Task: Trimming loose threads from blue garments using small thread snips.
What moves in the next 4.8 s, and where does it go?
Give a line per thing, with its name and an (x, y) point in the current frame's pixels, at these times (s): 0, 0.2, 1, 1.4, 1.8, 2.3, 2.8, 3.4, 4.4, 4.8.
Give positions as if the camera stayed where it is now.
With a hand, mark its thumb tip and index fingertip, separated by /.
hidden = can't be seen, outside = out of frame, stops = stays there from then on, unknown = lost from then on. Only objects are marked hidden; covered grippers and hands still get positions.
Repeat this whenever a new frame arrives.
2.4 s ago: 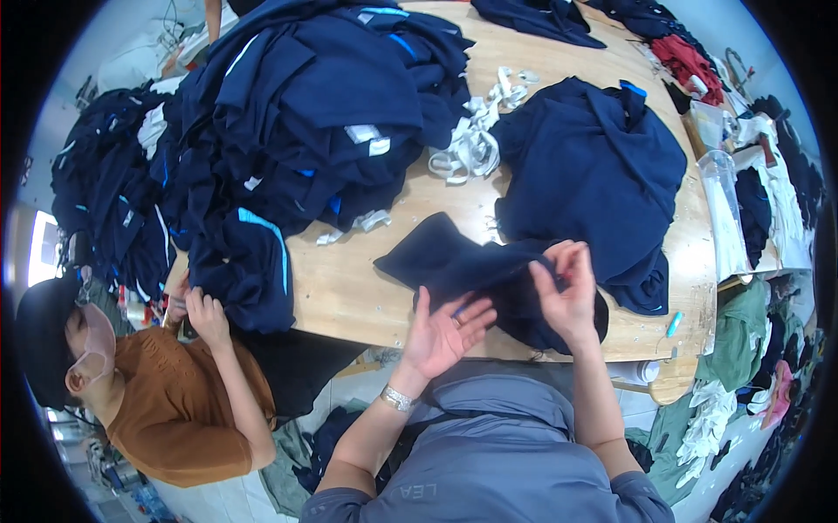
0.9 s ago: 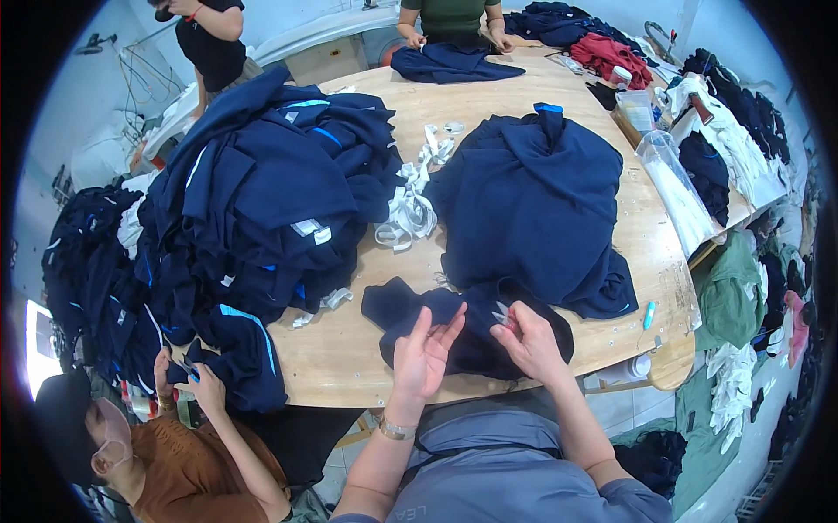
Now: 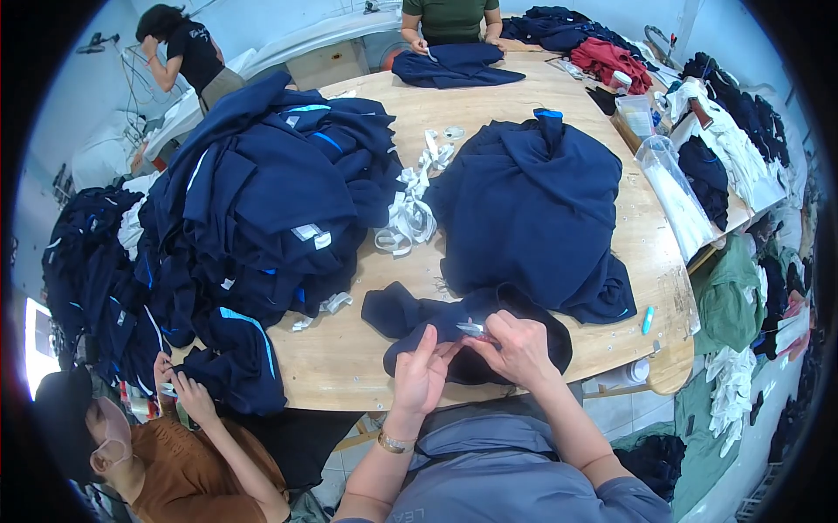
navy garment with bright blue trim: (465, 320) (465, 317) (467, 340) (469, 338) (456, 342) (453, 343) (453, 345) (456, 347) (456, 325) (460, 334)
red-handled thread snips: (477, 331) (472, 334) (507, 293) (500, 289) (475, 321) (469, 323) (472, 326) (474, 326) (446, 350) (505, 304)
left hand: (427, 329)/(450, 321) (424, 327)/(453, 319) (438, 329)/(435, 311) (423, 308)/(427, 310) (414, 308)/(421, 308) (420, 314)/(425, 315) (426, 320)/(426, 317) (434, 324)/(433, 322) (396, 345)/(402, 337) (402, 336)/(400, 330)
right hand: (467, 342)/(494, 336) (465, 345)/(492, 338) (480, 301)/(481, 314) (480, 295)/(478, 306) (468, 331)/(486, 319) (460, 339)/(487, 325) (467, 340)/(486, 326) (470, 341)/(493, 328) (438, 367)/(456, 350) (485, 323)/(500, 316)

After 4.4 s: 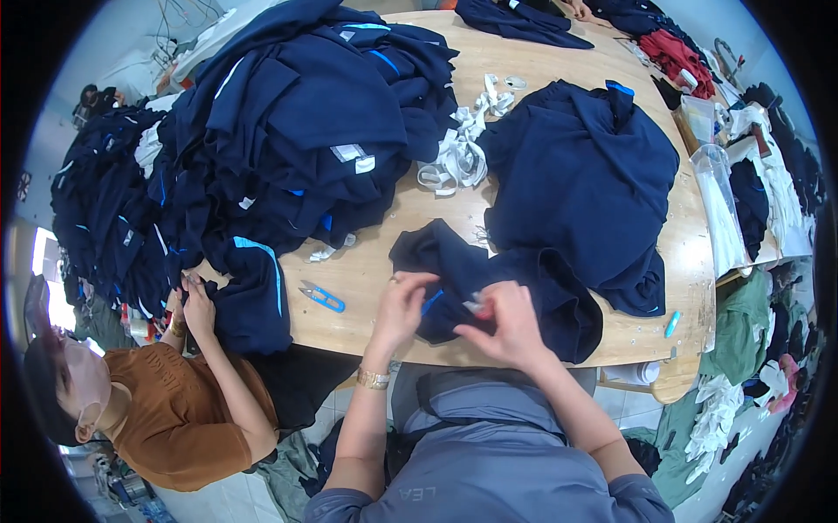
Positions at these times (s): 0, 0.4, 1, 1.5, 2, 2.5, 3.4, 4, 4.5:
red-handled thread snips: (478, 307) (547, 270) (460, 362) (488, 327) (497, 335) (492, 302) (504, 292) (478, 308) (480, 311)
left hand: (421, 291)/(429, 284) (433, 283)/(431, 276) (382, 275)/(387, 262) (411, 288)/(388, 273) (420, 300)/(432, 307) (451, 297)/(458, 288) (452, 301)/(456, 289) (453, 305)/(459, 292) (460, 309)/(466, 296)
right hand: (465, 324)/(489, 309) (523, 286)/(540, 282) (458, 343)/(472, 347) (481, 319)/(493, 320) (491, 318)/(504, 322) (484, 315)/(502, 315) (494, 308)/(513, 305) (471, 327)/(499, 319) (474, 329)/(494, 326)

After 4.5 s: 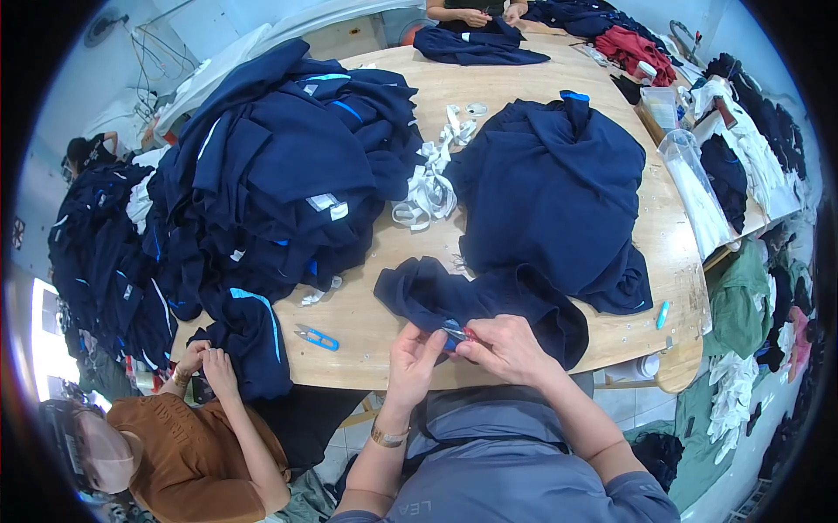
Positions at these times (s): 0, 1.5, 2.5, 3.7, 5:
navy garment with bright blue trim: (478, 301) (502, 328) (446, 301) (455, 302) (438, 270)
red-handled thread snips: (461, 333) (625, 316) (568, 317) (556, 318) (532, 251)
left hand: (441, 334)/(446, 321) (413, 317)/(416, 304) (513, 363)/(503, 343) (515, 329)/(504, 337) (461, 282)/(470, 280)
right hand: (456, 351)/(478, 347) (601, 328)/(616, 317) (553, 328)/(566, 324) (527, 339)/(539, 331) (508, 266)/(528, 274)

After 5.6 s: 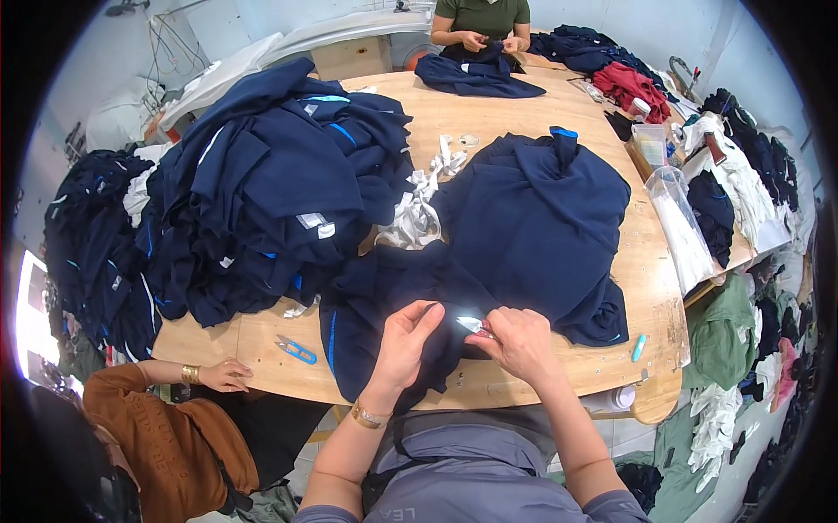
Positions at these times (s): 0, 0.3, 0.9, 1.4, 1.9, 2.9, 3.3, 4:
navy garment with bright blue trim: (412, 294) (413, 292) (414, 292) (417, 292) (395, 308) (394, 310) (396, 311) (405, 308)
red-handled thread snips: (477, 326) (479, 325) (481, 330) (504, 299) (447, 357) (502, 317) (487, 307) (506, 327)
left hand: (438, 312)/(446, 310) (436, 310)/(445, 308) (440, 311)/(447, 311) (440, 309)/(447, 310) (432, 319)/(449, 345) (431, 326)/(445, 316) (445, 338)/(459, 334) (407, 324)/(432, 313)
right hand: (466, 341)/(497, 333) (469, 342)/(499, 331) (474, 345)/(501, 334) (482, 318)/(496, 315) (464, 348)/(466, 343) (477, 330)/(487, 332) (469, 324)/(468, 308) (481, 337)/(489, 341)

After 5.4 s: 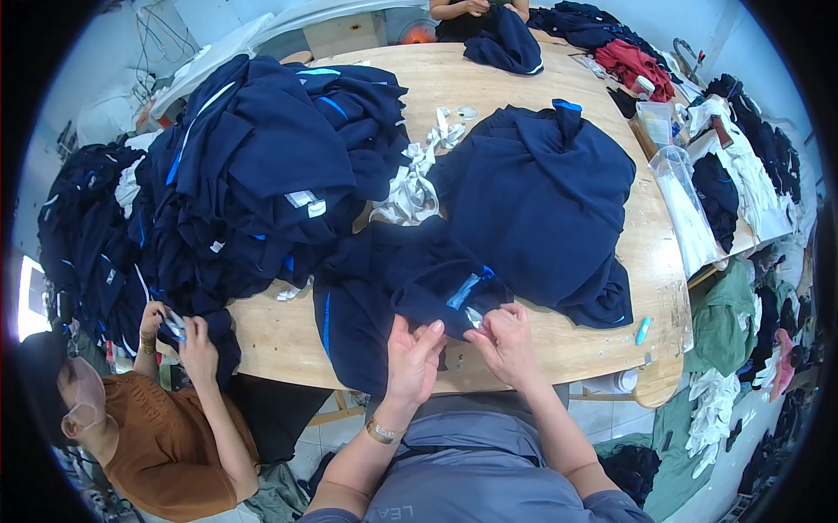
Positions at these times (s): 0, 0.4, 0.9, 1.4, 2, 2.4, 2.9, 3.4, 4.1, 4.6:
left hand: (441, 325)/(426, 298) (446, 329)/(431, 300) (445, 329)/(430, 302) (438, 324)/(433, 303) (442, 326)/(440, 305) (449, 329)/(444, 307) (441, 325)/(445, 307) (448, 329)/(444, 307) (425, 324)/(444, 320) (445, 334)/(448, 326)
right hand: (467, 335)/(486, 333) (461, 321)/(471, 313) (462, 323)/(469, 315) (473, 333)/(483, 327) (469, 335)/(489, 335) (466, 336)/(486, 335) (471, 339)/(491, 333) (471, 336)/(492, 331) (481, 324)/(485, 331) (460, 345)/(479, 343)

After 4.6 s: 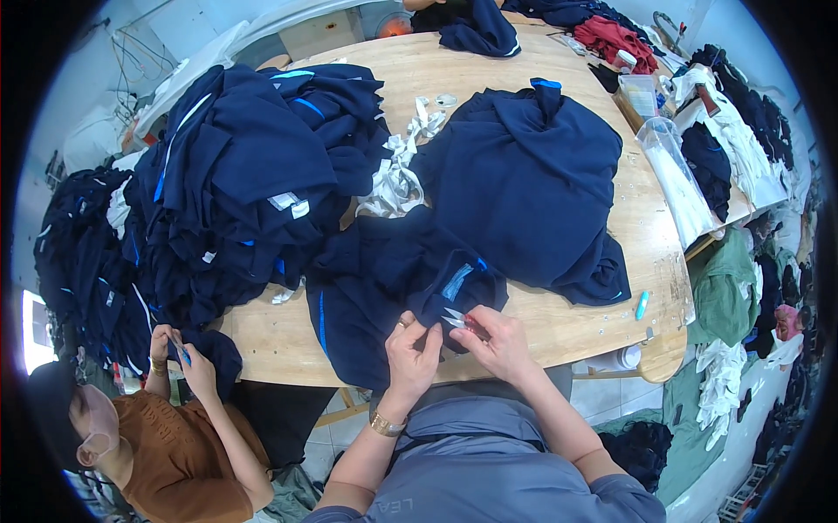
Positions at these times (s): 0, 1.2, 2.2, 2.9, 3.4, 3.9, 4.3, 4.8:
red-handled thread snips: (461, 320) (483, 310) (473, 302) (458, 314) stops
left hand: (437, 323)/(441, 316) (426, 301)/(430, 303) (437, 312)/(422, 292) (440, 313)/(429, 291) (438, 314)/(428, 290) (437, 315)/(427, 289) (439, 315)/(426, 290) (445, 316)/(428, 289)
right hand: (453, 334)/(473, 330) (470, 326)/(478, 320) (468, 314)/(482, 310) (455, 328)/(473, 318) (453, 328)/(475, 321) (456, 326)/(477, 321) stops

